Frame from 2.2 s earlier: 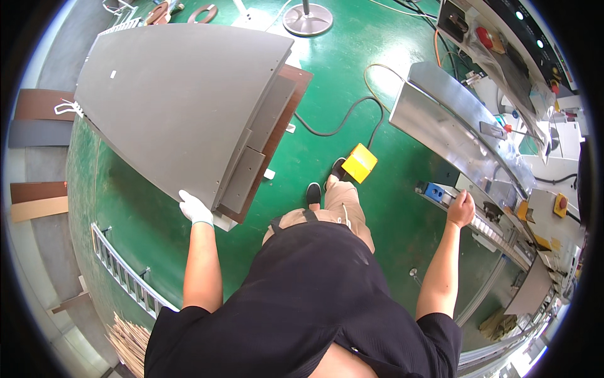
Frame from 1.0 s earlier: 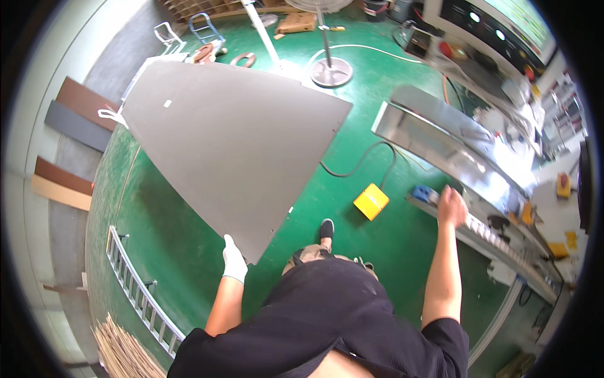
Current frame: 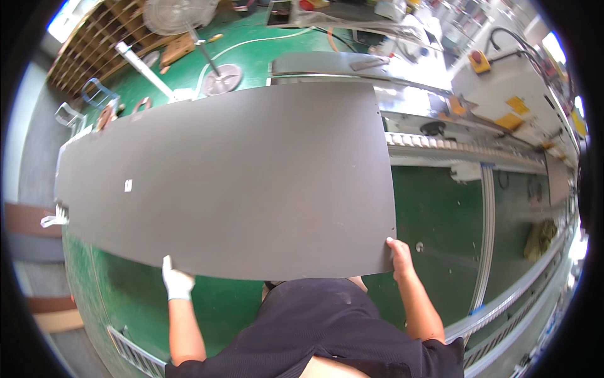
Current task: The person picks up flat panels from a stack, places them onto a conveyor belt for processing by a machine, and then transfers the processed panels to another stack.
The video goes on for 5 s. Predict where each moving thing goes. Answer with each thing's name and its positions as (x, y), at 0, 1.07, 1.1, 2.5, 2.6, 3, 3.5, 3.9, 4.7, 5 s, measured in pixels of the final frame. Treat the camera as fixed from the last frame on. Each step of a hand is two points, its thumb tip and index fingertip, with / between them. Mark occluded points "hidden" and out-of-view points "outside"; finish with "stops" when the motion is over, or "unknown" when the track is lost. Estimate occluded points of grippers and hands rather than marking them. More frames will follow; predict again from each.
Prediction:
large long gray panel: (226, 184) (398, 145) (399, 143) (421, 138) (376, 144) (288, 169) (309, 165) (326, 152) (341, 163) (367, 177)
left hand: (169, 255)/(181, 247) (182, 244)/(200, 245) (182, 244)/(200, 244) (284, 252)/(311, 263) (287, 252)/(316, 261) (292, 250)/(309, 257) (281, 258)/(288, 262) (274, 259)/(290, 262) (261, 247)/(276, 242) (220, 235)/(221, 230)
right hand: (389, 238)/(390, 250) (454, 217)/(443, 233) (454, 218)/(443, 233) (495, 214)/(493, 223) (497, 213)/(498, 221) (483, 220)/(474, 224) (486, 230)/(477, 228) (483, 236)/(473, 231) (476, 236)/(466, 227) (469, 236)/(457, 230)

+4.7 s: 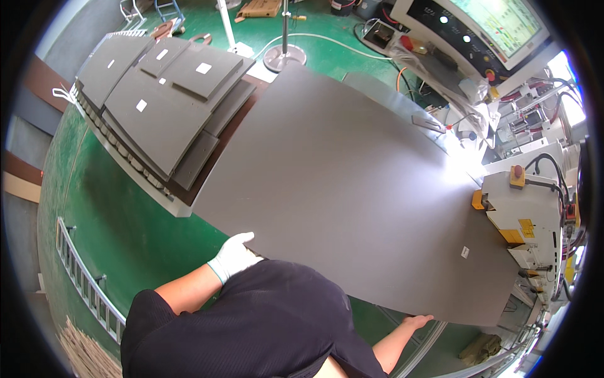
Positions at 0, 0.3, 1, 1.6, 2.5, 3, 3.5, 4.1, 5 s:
large long gray panel: (368, 198) (369, 216) (409, 231) (474, 201) (497, 247) (520, 287) stops
narrow rectangular gray panel: (151, 115) (151, 115) (151, 115) (151, 115) (151, 115) (151, 115) (151, 115) (151, 115) (129, 108)
left hand: (251, 231)/(266, 234) (218, 200)/(221, 196) (381, 169)/(392, 156) (416, 147)/(421, 129) (408, 135)/(411, 113) (403, 125)/(401, 105) (406, 126)/(402, 105) (384, 173)/(388, 161) (172, 178)/(184, 180)
right hand: (434, 315)/(429, 304) (429, 313)/(421, 303) (374, 307)/(370, 285) (391, 311)/(382, 292) (432, 324)/(424, 317) (420, 292)/(415, 290) (377, 280)/(373, 282) (366, 273)/(363, 274) (248, 170)/(247, 172)

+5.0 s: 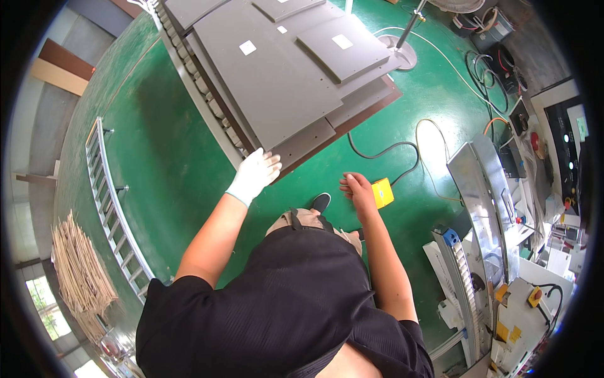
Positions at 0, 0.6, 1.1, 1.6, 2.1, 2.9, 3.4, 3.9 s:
narrow rectangular gray panel: (264, 71) (277, 109) (360, 183) (454, 222) (472, 231) (488, 261) (495, 276) (503, 290)
left hand: (260, 149)/(272, 156) (308, 204)/(312, 209) (290, 172)/(307, 175) (402, 191)/(406, 189) (434, 207)/(433, 209) (429, 214)/(413, 220) (472, 240)/(484, 230) (475, 233)/(487, 221)
right hand: (349, 178)/(344, 177) (335, 196)/(332, 192) (420, 253)/(416, 248) (461, 290)/(460, 289) (463, 271)/(469, 270) (476, 304)/(482, 302) (479, 290)/(481, 290) (478, 295)/(477, 296)

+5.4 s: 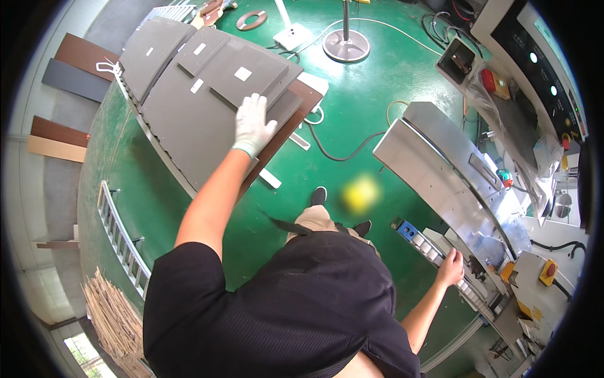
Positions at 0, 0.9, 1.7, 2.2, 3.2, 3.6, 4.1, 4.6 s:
small rectangular gray panel: (245, 77) (287, 125) (413, 205) (449, 211) (498, 278) hidden hidden hidden
left hand: (274, 123)/(263, 100) (274, 167)/(268, 143) (396, 177)/(393, 187) (425, 194)/(424, 207) (420, 231)/(418, 224) (416, 226)/(416, 218) (283, 105)/(282, 94) (213, 74)/(201, 66)
right hand: (454, 249)/(453, 251) (290, 151)/(293, 147) (414, 258)/(413, 252) (435, 234)/(424, 227) (489, 293)/(480, 290) (478, 275)/(478, 275) (454, 244)/(456, 245) (447, 236)/(449, 239)

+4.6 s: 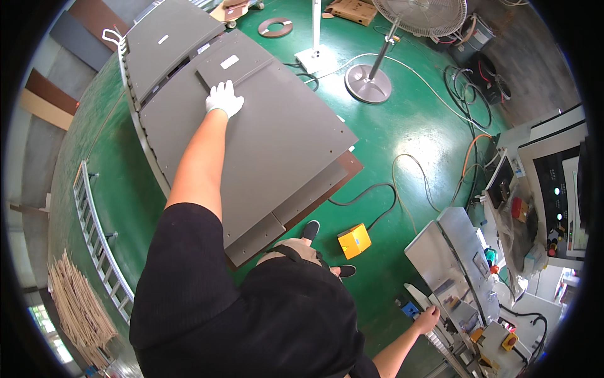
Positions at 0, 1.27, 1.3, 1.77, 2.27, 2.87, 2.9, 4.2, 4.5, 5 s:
small square gray panel: (232, 65) (209, 89) (206, 90) (169, 135) (193, 132) (406, 263) (406, 269) (465, 329) (468, 337) (469, 350)
left hand: (240, 97)/(227, 82) (201, 120)/(193, 108) (198, 120)/(189, 110) (158, 156)/(150, 163) (182, 158)/(186, 157) (357, 241)/(364, 247) (361, 250)/(368, 253) (413, 305)/(415, 295) stops
right hand: (434, 306)/(434, 307) (417, 294)/(419, 297) (417, 294)/(419, 297) (418, 294)/(420, 296) (392, 264)/(393, 260) (411, 274)/(413, 262) (413, 278)/(414, 267) (439, 331)/(431, 326) (449, 342)/(439, 338) (452, 353)/(452, 351)

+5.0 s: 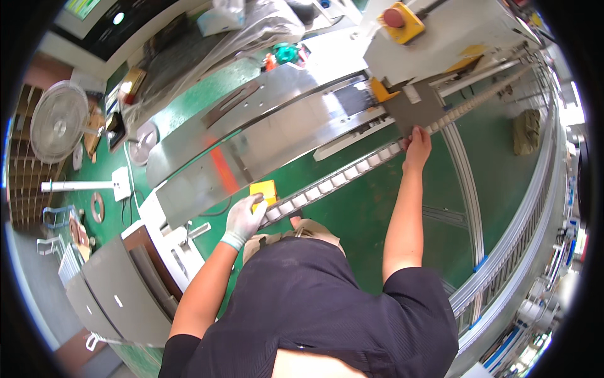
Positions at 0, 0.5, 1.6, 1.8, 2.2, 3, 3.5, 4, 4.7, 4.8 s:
wide gray panel with drilled holes: (123, 295) (123, 295) (151, 320) (154, 324) (154, 316) (196, 274) (211, 264) (263, 225) (346, 224) (353, 208)
left hand: (264, 205)/(260, 197) (197, 277)/(190, 273) (217, 354)/(221, 347) (218, 359)/(219, 347) (203, 348)/(206, 337) (177, 341)/(178, 334) (190, 343)/(191, 335) (211, 322)/(216, 311) (290, 313)/(306, 312) (296, 307)/(309, 305)
right hand: (415, 128)/(411, 128) (258, 204)/(258, 200) (202, 316)/(207, 307) (210, 326)/(220, 321) (199, 322)/(202, 312) (271, 285)/(275, 280) (340, 267)/(339, 262) (370, 256)/(357, 247) (441, 203)/(429, 198) (448, 200)/(437, 194)

